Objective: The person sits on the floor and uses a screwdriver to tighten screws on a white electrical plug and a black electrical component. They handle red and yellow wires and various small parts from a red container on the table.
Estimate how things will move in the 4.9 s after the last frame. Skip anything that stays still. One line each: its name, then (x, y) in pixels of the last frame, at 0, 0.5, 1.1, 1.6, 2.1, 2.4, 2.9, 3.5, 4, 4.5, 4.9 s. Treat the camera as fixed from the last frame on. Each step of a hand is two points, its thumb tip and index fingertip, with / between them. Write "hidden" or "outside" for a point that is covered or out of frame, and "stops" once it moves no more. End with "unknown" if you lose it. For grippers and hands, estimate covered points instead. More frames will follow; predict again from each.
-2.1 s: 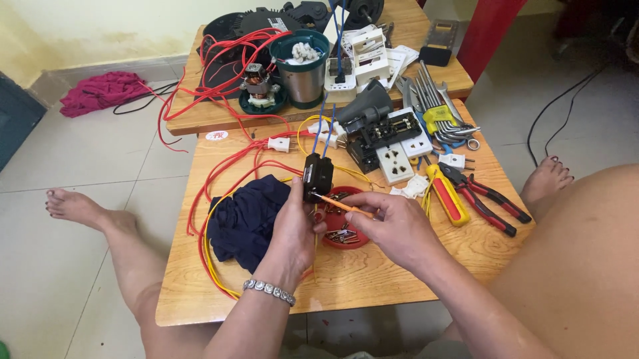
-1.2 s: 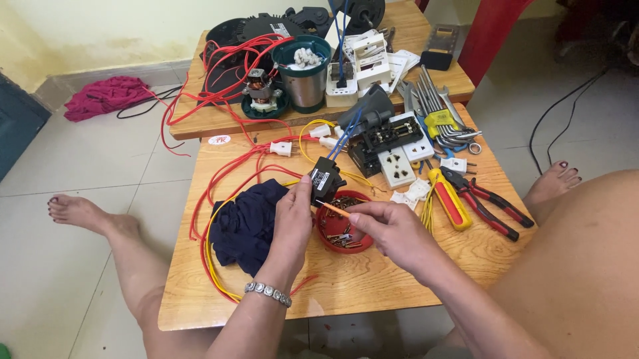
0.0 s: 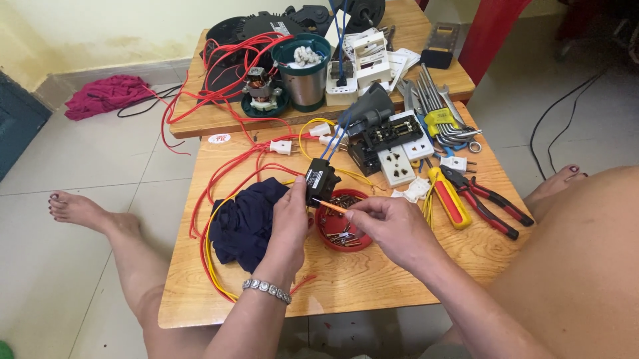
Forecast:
small orange screwdriver: (341, 209) (345, 223) (344, 215) stops
short blue wire: (332, 136) (341, 140) (344, 137) (343, 139) (337, 142) (321, 134) (325, 132) (336, 134) (345, 139) stops
left hand: (301, 176)/(309, 187) (306, 178)/(311, 173) (307, 177)/(313, 171) (308, 177)/(313, 171) (302, 181)/(313, 180) (296, 177)/(297, 187) (295, 179)/(309, 189) (300, 178)/(317, 193) (310, 179)/(314, 173) (310, 174)/(316, 167) (310, 175)/(315, 168)

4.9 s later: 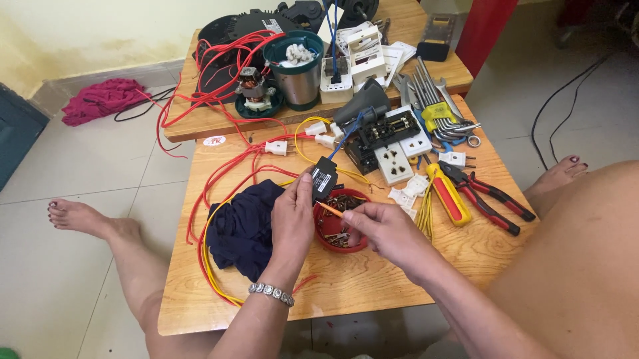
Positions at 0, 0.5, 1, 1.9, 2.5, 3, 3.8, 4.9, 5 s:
black circuit breaker: (323, 178) (324, 181) (325, 182) (307, 179) (316, 178) (330, 185) (334, 177) (335, 171) (338, 172)
small orange screwdriver: (340, 213) (341, 215) (350, 225) (339, 213) (341, 215) (344, 219) (347, 212) stops
short blue wire: (345, 138) (347, 140) (348, 140) (318, 132) (331, 135) (356, 147) (362, 138) (367, 133) (369, 136)
short blue wire: (343, 136) (345, 138) (346, 138) (308, 127) (323, 132) (353, 145) (359, 136) (365, 130) (367, 134)
left hand: (308, 176)/(313, 168) (309, 178)/(314, 171) (309, 180)/(315, 171) (285, 181)/(302, 186) (299, 175)/(302, 184) (312, 179)/(325, 186) (318, 173)/(325, 176) (317, 166)/(326, 167) (321, 168)/(329, 170)
right hand: (348, 217)/(344, 227) (351, 221)/(344, 223) (352, 214)/(352, 225) (346, 216)/(341, 210) (349, 216)/(341, 220) (354, 218)/(350, 240) (358, 218)/(348, 224) (360, 217)/(351, 215) (357, 217)/(348, 213)

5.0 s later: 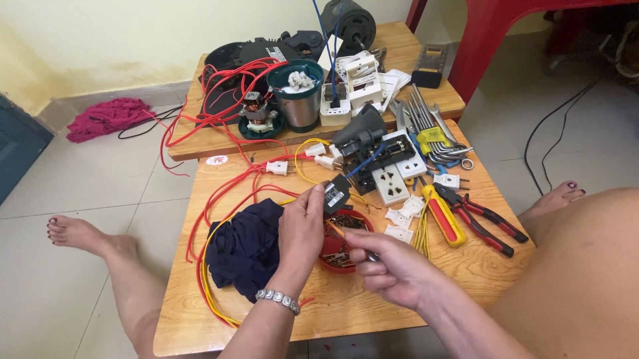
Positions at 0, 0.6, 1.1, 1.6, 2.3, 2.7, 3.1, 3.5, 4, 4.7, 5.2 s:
black circuit breaker: (335, 193) (327, 198) (329, 195) (332, 199) (313, 192) (292, 188) (312, 193) (313, 194) (309, 195) (320, 198) (323, 199)
small orange screwdriver: (346, 237) (342, 232) (347, 233) (353, 232) (344, 239) (399, 220) (419, 208) (351, 227) (350, 229) (347, 232) (347, 233)
short yellow wire: hidden hidden hidden hidden (333, 266) (376, 253) (412, 242) hidden hidden hidden hidden
short blue wire: (365, 160) (354, 163) (356, 158) (358, 162) (315, 144) (286, 141) (310, 145) (315, 149) (316, 149) (340, 152) (344, 153)
short blue wire: (363, 158) (352, 161) (354, 156) (356, 160) (307, 139) (277, 139) (298, 142) (305, 146) (306, 145) (334, 148) (338, 150)
left hand: (319, 190)/(327, 191) (312, 191)/(314, 190) (314, 192)/(315, 189) (317, 193)/(321, 190) (292, 193)/(310, 203) (270, 190)/(290, 196) (289, 193)/(310, 198) (290, 196)/(309, 201) (284, 194)/(304, 199) (297, 192)/(317, 200) (301, 194)/(321, 203)
right hand: (353, 238)/(345, 233) (348, 240)/(338, 233) (356, 246)/(348, 235) (361, 242)/(351, 230) (336, 261)/(341, 267) (391, 236)/(396, 238) (410, 223)/(423, 221) (359, 243)/(351, 224) (359, 245)/(352, 228) (357, 246)/(350, 224) (355, 247)/(360, 241)

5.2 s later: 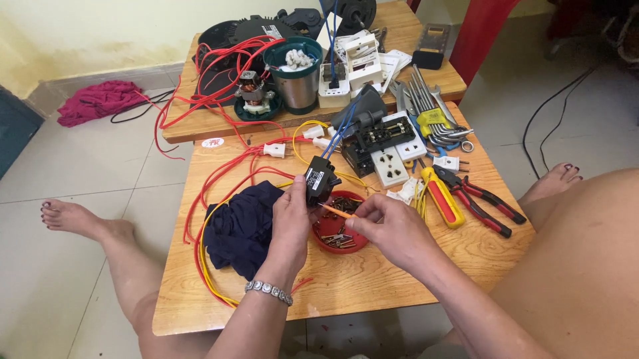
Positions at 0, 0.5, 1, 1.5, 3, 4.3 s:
black circuit breaker: (319, 181) (320, 181) (322, 182) (323, 185) (307, 188) (303, 181)
small orange screwdriver: (344, 214) (344, 215) (346, 217) (341, 219) (370, 193) (335, 215)
short blue wire: (341, 134) (340, 136) (343, 138) (349, 141) (324, 155) (304, 251)
short blue wire: (335, 131) (335, 133) (338, 135) (344, 138) (311, 151) (316, 251)
left hand: (298, 175)/(317, 185) (298, 177)/(318, 185) (301, 176)/(319, 185) (302, 178)/(320, 190) (292, 173)/(308, 188) (283, 183)/(308, 192)
right hand: (352, 228)/(357, 222) (357, 222)/(358, 227) (353, 228)/(346, 223) (352, 227)/(344, 224) (368, 201)/(366, 203) (346, 228)/(338, 211)

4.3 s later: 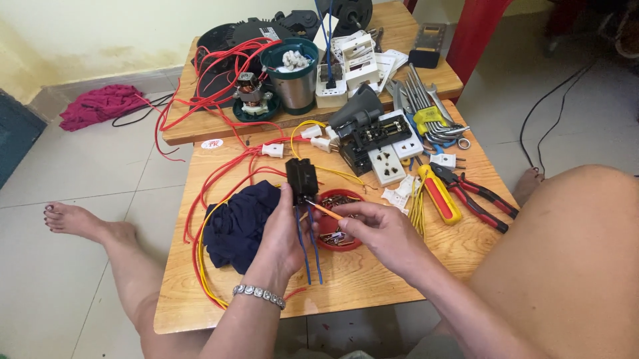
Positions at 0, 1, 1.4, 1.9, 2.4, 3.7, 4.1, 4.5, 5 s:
black circuit breaker: (302, 181) (321, 181) (331, 182) (333, 179) (332, 182) (328, 184) (325, 182) (319, 179) (313, 174)
small orange screwdriver: (332, 213) (345, 221) (347, 220) (345, 214) (344, 214) (356, 215) (347, 211) (352, 214) (342, 224)
short blue wire: (304, 249) (288, 271) hidden hidden hidden hidden hidden (328, 256) (338, 242)
short blue wire: (316, 249) hidden hidden hidden hidden hidden hidden hidden (342, 250)
left hand: (282, 183)/(307, 191) (305, 180)/(318, 194) (316, 182)/(328, 190) (317, 177)/(329, 192) (317, 179)/(323, 201) (311, 179)/(317, 191) (310, 182)/(310, 187) (305, 179)/(309, 186) (302, 180)/(304, 173)
right hand: (344, 226)/(336, 210) (350, 218)/(339, 222) (354, 221)/(350, 233) (354, 219)/(343, 222) (352, 224)/(348, 213) (361, 228)/(348, 212) (357, 221)/(350, 213) (358, 227)/(351, 216) (334, 239)/(341, 234)

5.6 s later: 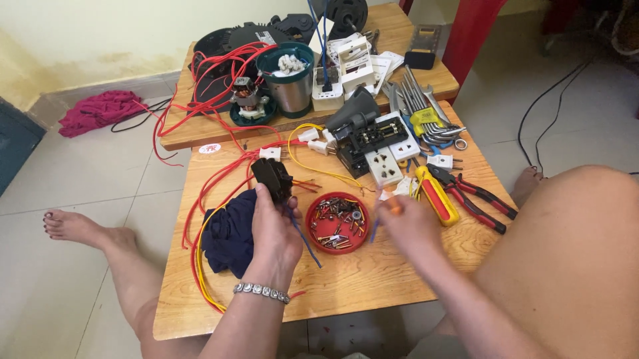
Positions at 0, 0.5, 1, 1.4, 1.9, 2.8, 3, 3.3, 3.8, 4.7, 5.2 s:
black circuit breaker: (273, 179) (292, 188) (303, 183) (307, 182) (316, 180) (324, 185) stops
small orange screwdriver: (391, 203) (380, 199) (336, 217) (339, 215) (337, 213) (339, 219) (345, 224) (339, 218) stops
short blue wire: (376, 225) (395, 191) stops
short blue wire: (305, 239) (321, 248) (319, 253) (313, 260) hidden hidden hidden hidden hidden hidden hidden
left hand: (257, 181)/(271, 186) (274, 188)/(300, 190) (284, 187)/(302, 187) (292, 189)/(302, 188) (299, 184)/(299, 181) (312, 189)/(312, 184) stops
right hand: (376, 216)/(379, 217) (368, 216)/(371, 199) (340, 228)/(333, 213) (343, 227)/(337, 212) (346, 224)/(339, 214) (354, 224)/(344, 223) (354, 220)/(345, 227) (348, 231)/(348, 236) (352, 223)/(353, 232) (344, 229)/(352, 225) (351, 224)/(348, 228)

